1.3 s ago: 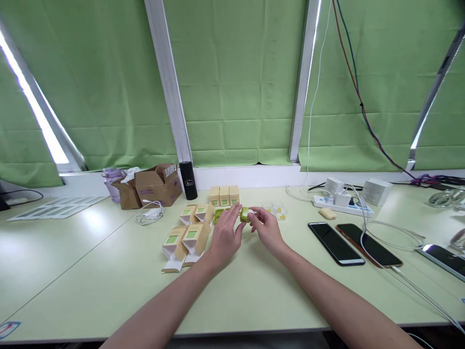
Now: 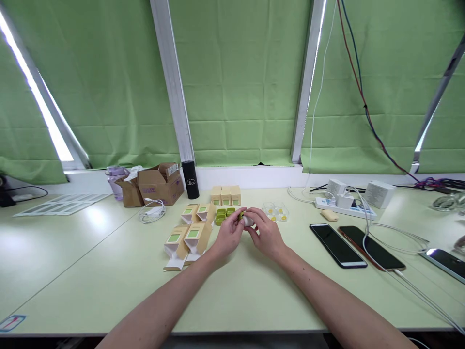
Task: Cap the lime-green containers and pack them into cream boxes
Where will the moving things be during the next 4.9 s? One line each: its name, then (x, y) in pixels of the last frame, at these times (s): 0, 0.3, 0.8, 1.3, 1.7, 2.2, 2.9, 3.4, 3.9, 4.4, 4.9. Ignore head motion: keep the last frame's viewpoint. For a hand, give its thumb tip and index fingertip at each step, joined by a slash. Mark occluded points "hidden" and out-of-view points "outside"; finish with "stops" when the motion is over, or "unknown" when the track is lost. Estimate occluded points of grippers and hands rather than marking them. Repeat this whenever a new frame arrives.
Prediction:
left hand: (246, 219)/(248, 208) (246, 218)/(247, 209) (246, 218)/(246, 209) (251, 222)/(248, 211) (250, 221)/(248, 211) (249, 221)/(248, 211) (232, 208)/(232, 205) (232, 213)/(232, 205) (239, 224)/(249, 214) (239, 225)/(252, 219) (242, 222)/(244, 212)
right hand: (248, 225)/(242, 215) (249, 224)/(242, 215) (249, 224)/(241, 214) (250, 227)/(242, 212) (251, 226)/(242, 214) (250, 225)/(242, 214) (249, 224)/(249, 212) (252, 214)/(256, 209) (254, 211)/(254, 213) (252, 213)/(250, 217) (256, 212)/(252, 213)

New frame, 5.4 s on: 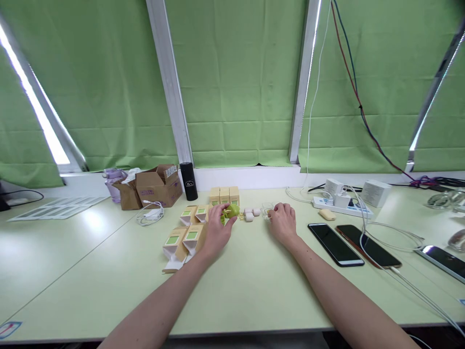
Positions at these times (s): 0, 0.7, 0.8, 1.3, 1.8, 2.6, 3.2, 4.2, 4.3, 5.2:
lime-green container with white insert: (232, 210) (228, 208) (228, 208) (228, 207) (229, 207) (230, 208) (233, 211) (240, 217) (240, 218) (241, 221)
clear plastic cap with yellow dot: (270, 213) (236, 238) (238, 239) (237, 242) (244, 227) (251, 217) (248, 220) (247, 220) (247, 221) (245, 225)
right hand: (274, 219)/(268, 218) (243, 250)/(237, 245) (243, 248)/(236, 235) (241, 251)/(239, 235) (243, 234)/(244, 221) (256, 210)/(254, 214) (247, 226)/(253, 209) (245, 226)/(250, 212) (245, 227)/(249, 212) (242, 230)/(247, 214)

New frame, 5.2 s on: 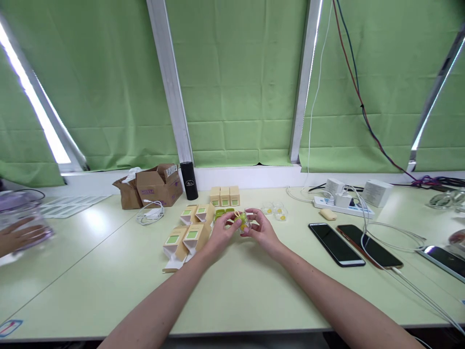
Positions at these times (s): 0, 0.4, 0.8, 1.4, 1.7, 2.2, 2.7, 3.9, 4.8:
lime-green container with white insert: (241, 220) (242, 220) (243, 218) (243, 217) (245, 217) (248, 212) (251, 212) (246, 216) (241, 222)
clear plastic cap with yellow dot: (246, 225) (246, 225) (246, 222) (246, 221) (246, 221) (249, 216) (252, 216) (248, 220) (245, 225)
left hand: (244, 220)/(244, 217) (244, 220)/(244, 217) (243, 219)/(242, 215) (243, 221)/(241, 214) (244, 220)/(241, 215) (237, 215)/(238, 211) (236, 214)/(238, 212) (244, 222)/(240, 211) (243, 229)/(242, 216)
right hand: (243, 229)/(247, 213) (243, 227)/(246, 213) (243, 224)/(246, 212) (244, 222)/(245, 211) (245, 221)/(247, 211) (255, 212)/(254, 211) (258, 211)/(255, 211) (248, 224)/(255, 207) (259, 228)/(257, 208)

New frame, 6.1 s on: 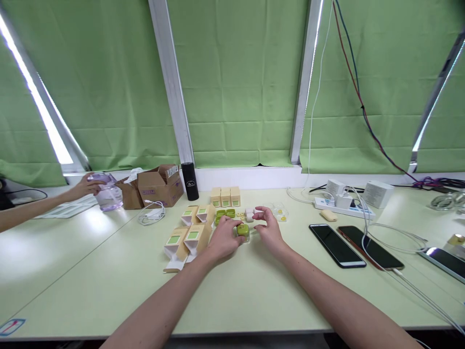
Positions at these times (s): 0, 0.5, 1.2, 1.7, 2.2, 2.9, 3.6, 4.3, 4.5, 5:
cream box with green label: (197, 238) (197, 238) (197, 240) (203, 235) (233, 202) (254, 204) (240, 214) (217, 200) (223, 200) (236, 211)
left hand: (244, 238)/(244, 225) (232, 216)/(228, 209) (209, 248)/(207, 239) (209, 245)/(205, 230) (230, 215)/(233, 204) (241, 219)/(234, 199) (235, 222)/(236, 214) (225, 209)/(219, 199) (222, 205)/(224, 202) (232, 207)/(229, 200)
right hand: (258, 228)/(257, 210) (258, 225)/(258, 209) (256, 222)/(258, 210) (256, 222)/(257, 209) (248, 216)/(251, 207) (254, 212)/(258, 202) (257, 222)/(258, 202) (255, 222)/(256, 204) (256, 221)/(257, 203) (252, 225)/(247, 208)

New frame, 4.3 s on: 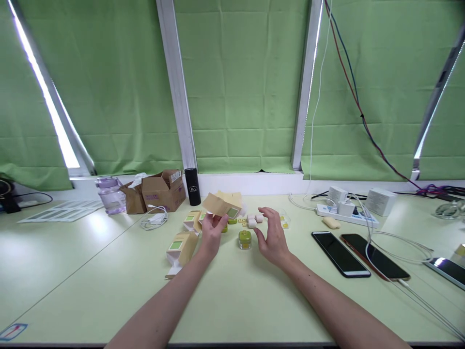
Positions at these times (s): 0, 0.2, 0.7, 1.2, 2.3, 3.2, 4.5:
cream box with green label: (222, 207) (228, 207) (240, 217) (244, 218) stops
left hand: (228, 215)/(222, 205) (225, 211)/(227, 208) (235, 213)/(232, 206) (236, 217)/(231, 208) (243, 225)/(241, 215) (248, 228)/(244, 217) (248, 231)/(243, 211)
right hand: (258, 228)/(259, 210) (259, 228)/(259, 210) (254, 232)/(250, 214) (257, 229)/(249, 217) (252, 231)/(248, 217) (251, 226)/(250, 217) (255, 226)/(251, 213)

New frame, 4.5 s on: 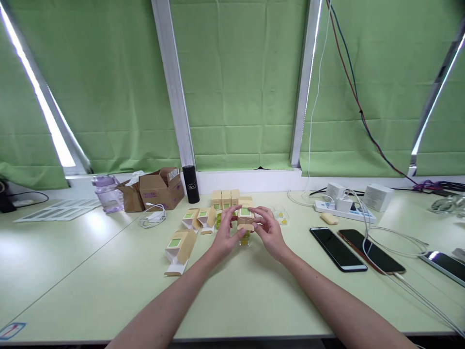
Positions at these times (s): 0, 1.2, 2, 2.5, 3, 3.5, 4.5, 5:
cream box with green label: (246, 213) (243, 212) (244, 212) (243, 212) (243, 212) (244, 203) (228, 207) (235, 219)
right hand: (253, 223)/(250, 210) (251, 225)/(247, 213) (248, 225)/(246, 213) (249, 224)/(247, 214) (249, 223)/(246, 214) (247, 227)/(243, 213) (246, 239)/(236, 229) (258, 237)/(253, 228)

